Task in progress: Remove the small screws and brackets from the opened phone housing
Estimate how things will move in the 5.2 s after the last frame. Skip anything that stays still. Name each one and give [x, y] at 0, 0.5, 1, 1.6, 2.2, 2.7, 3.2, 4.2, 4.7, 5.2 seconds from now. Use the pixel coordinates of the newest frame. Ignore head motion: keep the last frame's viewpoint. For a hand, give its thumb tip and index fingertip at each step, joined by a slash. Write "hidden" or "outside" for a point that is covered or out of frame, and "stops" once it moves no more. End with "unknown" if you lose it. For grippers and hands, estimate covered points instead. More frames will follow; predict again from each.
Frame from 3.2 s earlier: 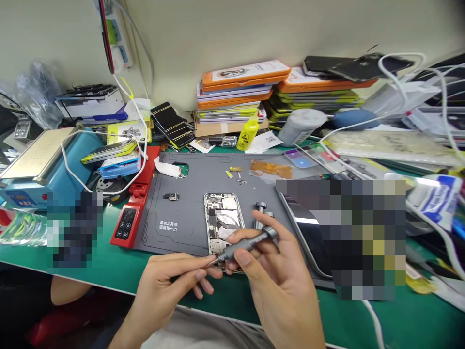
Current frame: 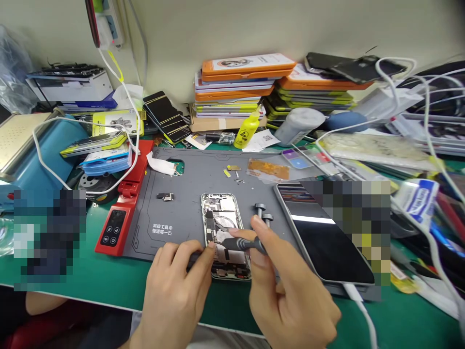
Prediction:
grey precision screwdriver: [246, 245] [245, 244] [237, 240] [359, 273] [438, 262] [358, 232] [335, 241] [271, 268] [260, 274] [258, 273]
left hand: [204, 258]/[215, 246] [205, 259]/[213, 245] [202, 261]/[212, 248] [198, 262]/[211, 246] [199, 263]/[210, 247] [199, 263]/[211, 249] [191, 269]/[204, 279] [215, 292]/[228, 286] [216, 291]/[232, 293] [219, 295]/[229, 299]
right hand: [241, 246]/[258, 222] [244, 244]/[241, 216] [239, 246]/[248, 221] [372, 249]/[351, 219] [404, 237]/[401, 220] [335, 215]/[332, 228] unknown

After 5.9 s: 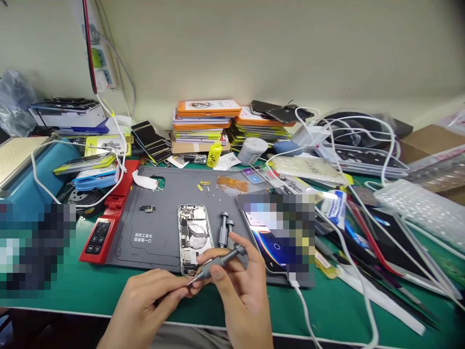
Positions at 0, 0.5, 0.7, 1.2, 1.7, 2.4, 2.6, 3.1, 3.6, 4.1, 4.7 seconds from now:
grey precision screwdriver: [218, 264] [219, 264] [220, 265] [220, 265] [220, 265] [219, 264] [217, 265] [218, 264] [218, 266] [237, 264] [203, 242]
left hand: [188, 287]/[201, 287] [186, 288]/[202, 286] [187, 292]/[202, 289] [187, 292]/[201, 291] [186, 291]/[202, 293] [188, 291]/[201, 293] [187, 291]/[199, 298] [189, 292]/[201, 299] [191, 296]/[203, 295] [188, 288]/[197, 292] [185, 290]/[195, 297]
right hand: [218, 258]/[229, 236] [217, 258]/[230, 236] [217, 260]/[231, 235] [216, 263]/[231, 234] [216, 262]/[231, 233] [215, 261]/[227, 236] [216, 261]/[226, 236] [215, 262]/[227, 235] [215, 264]/[227, 236] [219, 259]/[242, 234] [194, 245]/[199, 224]

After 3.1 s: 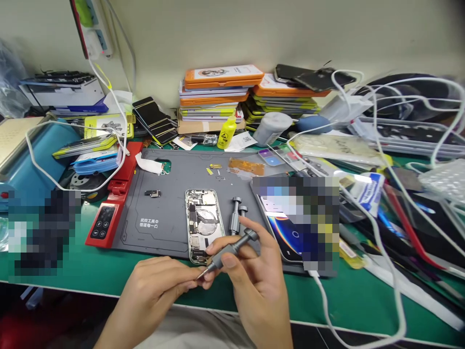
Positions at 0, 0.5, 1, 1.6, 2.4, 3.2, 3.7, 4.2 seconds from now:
grey precision screwdriver: [229, 252] [228, 254] [252, 253] [212, 229] [224, 239] [219, 242] [218, 241] [215, 241]
left hand: [196, 278]/[209, 285] [199, 284]/[212, 282] [195, 275]/[204, 278] [193, 277]/[203, 282] [191, 270]/[199, 259] [192, 273]/[196, 274] [191, 274]/[196, 276] [191, 276]/[197, 278]
right hand: [226, 250]/[239, 221] [226, 251]/[239, 222] [231, 247]/[260, 221] [201, 232]/[208, 210] [225, 239]/[239, 213] [222, 241]/[232, 213] [225, 238]/[231, 210] [223, 239]/[227, 211]

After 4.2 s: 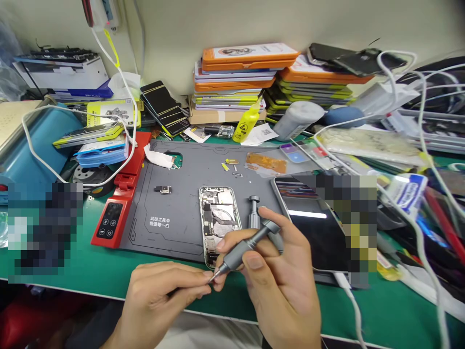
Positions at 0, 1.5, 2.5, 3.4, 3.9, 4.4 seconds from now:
grey precision screwdriver: [244, 250] [247, 240] [252, 247] [243, 246] [241, 247] [258, 245]
left hand: [212, 286]/[218, 289] [203, 270]/[213, 272] [210, 278]/[213, 263] [208, 278]/[220, 276] [206, 279]/[219, 279] [213, 284]/[219, 275]
right hand: [252, 247]/[261, 215] [228, 238]/[247, 220] [251, 246]/[270, 216] [247, 247]/[262, 214] [244, 248]/[259, 213] [266, 240]/[278, 207]

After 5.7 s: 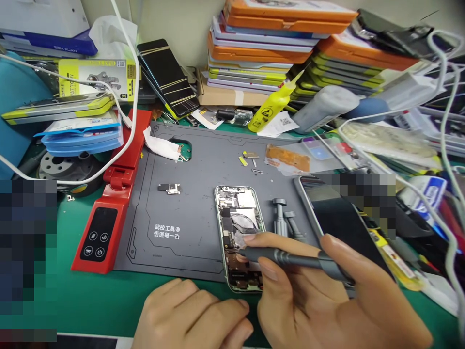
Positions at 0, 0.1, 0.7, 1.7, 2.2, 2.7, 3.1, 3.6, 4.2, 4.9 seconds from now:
grey precision screwdriver: [291, 261] [289, 260] [277, 263] [270, 258] [274, 267] [289, 289] [235, 282] [317, 286] [312, 297] [309, 298]
right hand: [251, 251]/[296, 232] [249, 251]/[293, 231] [259, 263]/[285, 251] [270, 252]/[315, 246] [271, 255]/[323, 250] [246, 276]/[282, 273] [223, 284]/[231, 266] [305, 286]/[346, 223] [288, 292]/[335, 240] [284, 294]/[321, 234]

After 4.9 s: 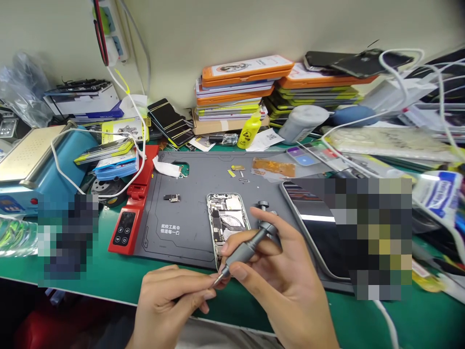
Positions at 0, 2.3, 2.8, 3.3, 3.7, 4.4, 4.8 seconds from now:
grey precision screwdriver: [245, 252] hidden hidden [230, 239] stops

